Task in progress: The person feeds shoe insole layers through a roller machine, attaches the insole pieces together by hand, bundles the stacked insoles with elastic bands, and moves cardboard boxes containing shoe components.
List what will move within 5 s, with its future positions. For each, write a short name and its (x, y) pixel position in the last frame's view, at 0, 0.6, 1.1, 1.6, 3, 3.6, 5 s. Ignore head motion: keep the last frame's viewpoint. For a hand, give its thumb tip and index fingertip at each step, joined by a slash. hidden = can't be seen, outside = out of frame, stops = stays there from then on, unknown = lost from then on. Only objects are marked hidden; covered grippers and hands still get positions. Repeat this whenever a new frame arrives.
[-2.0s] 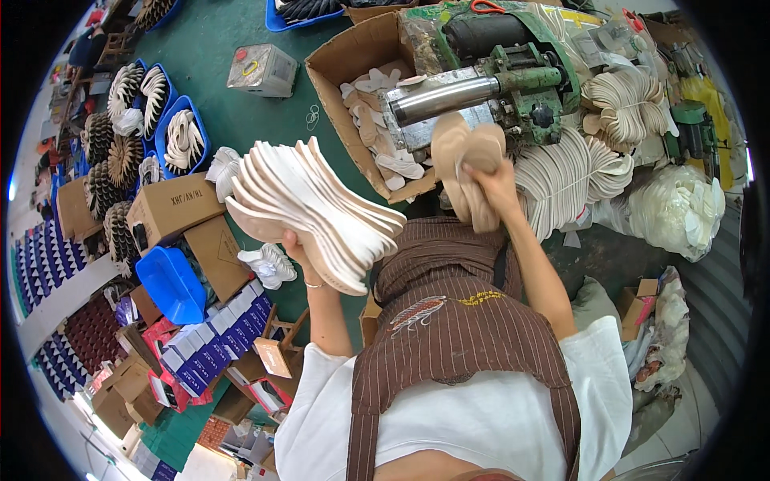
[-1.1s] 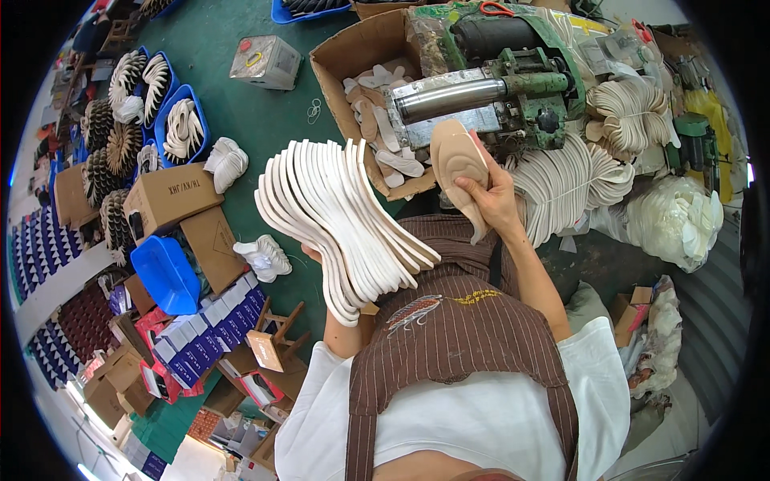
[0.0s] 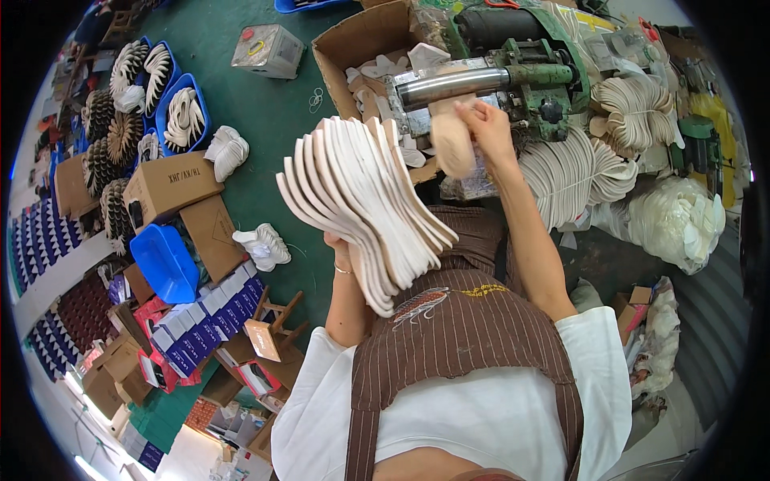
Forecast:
stack of beige and white insoles: (363, 207) (407, 194) (409, 194) (421, 197) (355, 198) (364, 192) (411, 200)
white-backed insoles: hidden hidden hidden (393, 55) (448, 37) (379, 39) hidden
left hand: (337, 241)/(347, 195) (397, 224)/(384, 176) (397, 213)/(383, 179) (407, 211)/(398, 178) (338, 226)/(326, 194) (336, 221)/(332, 183) (403, 208)/(390, 176)
right hand: (455, 116)/(453, 114) (445, 178)/(430, 166) (446, 167)/(436, 176) (457, 166)/(443, 170) (462, 32)/(439, 17) (391, 81)/(387, 75) (458, 166)/(448, 167)

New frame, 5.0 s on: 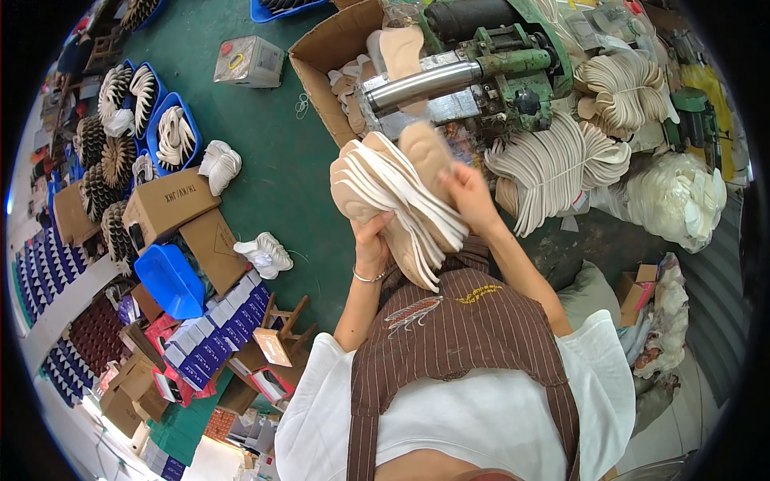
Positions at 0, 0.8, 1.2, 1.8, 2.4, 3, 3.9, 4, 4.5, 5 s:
stack of beige and white insoles: (395, 204) (393, 196) (400, 201) (382, 206) (339, 223) (335, 202) (383, 185) (383, 180) (391, 182) (391, 184)
pair of white-backed insoles: hidden hidden hidden (386, 40) (354, 60) (338, 106) hidden hidden hidden hidden
beige insole: hidden (444, 139) (404, 44) hidden hidden hidden hidden hidden hidden hidden
beige insole: hidden hidden hidden hidden hidden hidden (440, 135) (419, 87) hidden hidden
left hand: (387, 214)/(372, 181) (390, 207)/(373, 176) (393, 209)/(380, 179) (370, 211)/(362, 183) (324, 237)/(317, 212) (321, 219)/(314, 195) (381, 194)/(356, 170) (384, 189)/(358, 167) (397, 192)/(372, 169) (399, 189)/(383, 171)
right hand: (441, 166)/(431, 167) (456, 140)/(446, 145) (453, 139)/(448, 149) (443, 120)/(445, 98) (390, 47)/(388, 36) (317, 62)/(323, 56) (449, 126)/(444, 138) (422, 147)/(412, 155) (427, 154)/(419, 157) (419, 172)/(408, 172)

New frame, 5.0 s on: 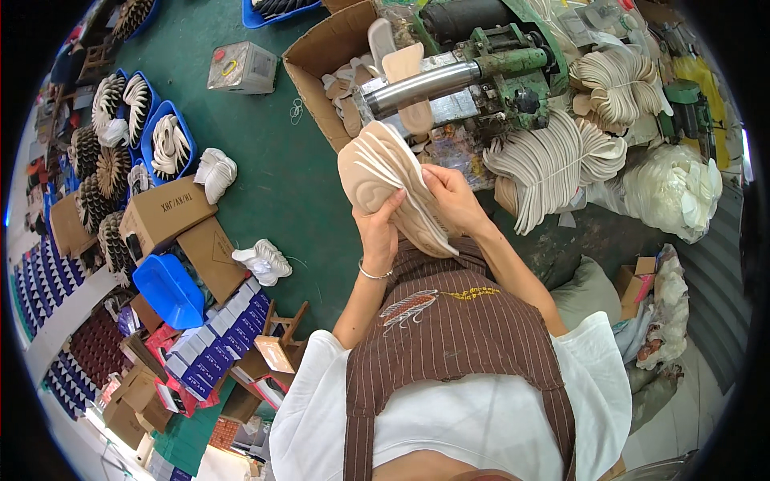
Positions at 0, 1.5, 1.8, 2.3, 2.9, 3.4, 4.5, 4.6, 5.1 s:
stack of beige and white insoles: (391, 186) (388, 184) (390, 179) (390, 186) (398, 188) (409, 179) hidden hidden hidden
beige insole: hidden (427, 158) (412, 88) hidden hidden hidden hidden hidden hidden
beige insole: hidden hidden hidden hidden hidden hidden (409, 189) (415, 190) (419, 116)
left hand: (400, 191)/(382, 174) (389, 186)/(377, 172) (389, 182)/(367, 168) (388, 184)/(377, 172) (393, 179)/(389, 165) (393, 183)/(397, 167) (385, 179)/(394, 159) (391, 181)/(400, 161) (408, 186)/(400, 165)
right hand: (419, 174)/(407, 174) (439, 154)/(431, 161) (422, 171)/(412, 173) (429, 165)/(415, 168) (432, 134)/(420, 140) (443, 159)/(429, 155) (421, 178)/(413, 185) (428, 178)/(418, 180) (437, 147)/(435, 147)

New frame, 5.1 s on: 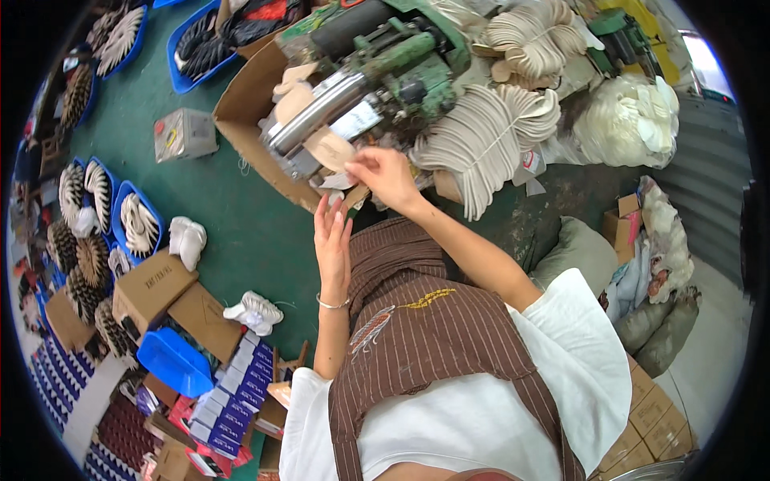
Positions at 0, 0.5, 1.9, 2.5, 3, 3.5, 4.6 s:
stack of beige and white insoles: hidden (445, 139) (375, 188) (290, 220) (265, 248) (289, 246) (323, 225)
small bunch of beige insoles: hidden hidden hidden (338, 166) (369, 159) (354, 133) hidden
left hand: (334, 213)/(325, 195) (479, 177)/(470, 137) (415, 228)/(322, 204) (335, 223)/(256, 233) (221, 271)/(235, 237) (248, 271)/(262, 237) (305, 245)/(294, 221)
right hand: (350, 168)/(351, 168) (473, 147)/(495, 104) (420, 219)/(425, 167) (348, 212)/(354, 191) (374, 176)/(378, 162) (353, 168)/(356, 161) (360, 198)/(351, 202)

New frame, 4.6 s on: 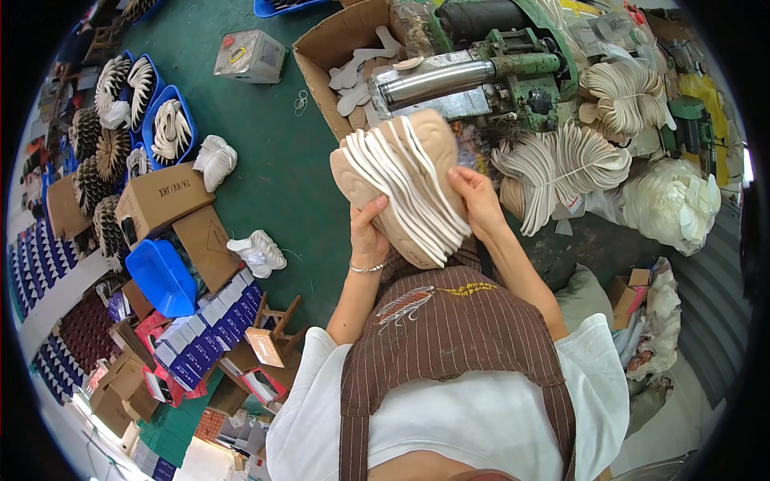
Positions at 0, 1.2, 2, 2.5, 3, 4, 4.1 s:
beige insole: hidden hidden (454, 145) (417, 57) hidden hidden hidden
beige insole: hidden hidden hidden (440, 144) (423, 74) hidden hidden
left hand: (381, 198)/(371, 171) (424, 211)/(385, 173) (398, 200)/(361, 175) (399, 190)/(388, 165) (391, 183)/(383, 164) (416, 200)/(401, 173) (415, 199)/(400, 172)
right hand: (446, 175)/(433, 176) (451, 166)/(447, 166) (458, 143)/(457, 143) (453, 163)/(437, 165) (428, 166)/(418, 169) (448, 168)/(433, 173) (447, 166)/(435, 172)

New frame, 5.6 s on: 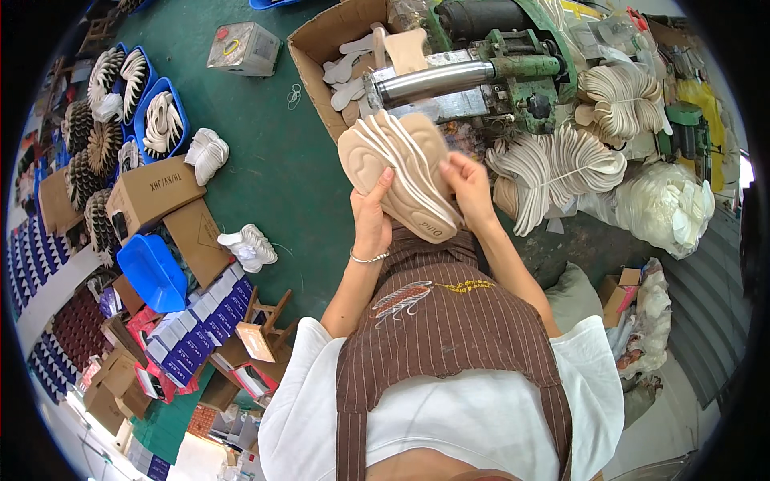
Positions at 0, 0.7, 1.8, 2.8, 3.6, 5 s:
stack of beige and white insoles: hidden hidden hidden hidden (549, 175) (468, 159)
left hand: (389, 171)/(381, 157) (393, 173)/(379, 158) (373, 167)/(380, 153) (407, 169)/(402, 151) (551, 188)/(524, 157) (502, 212)/(474, 165)
right hand: (446, 156)/(435, 155) (431, 165)/(421, 165) (449, 155)/(436, 156) (438, 128)/(431, 134) (560, 172)/(566, 153) (500, 213)/(535, 150)

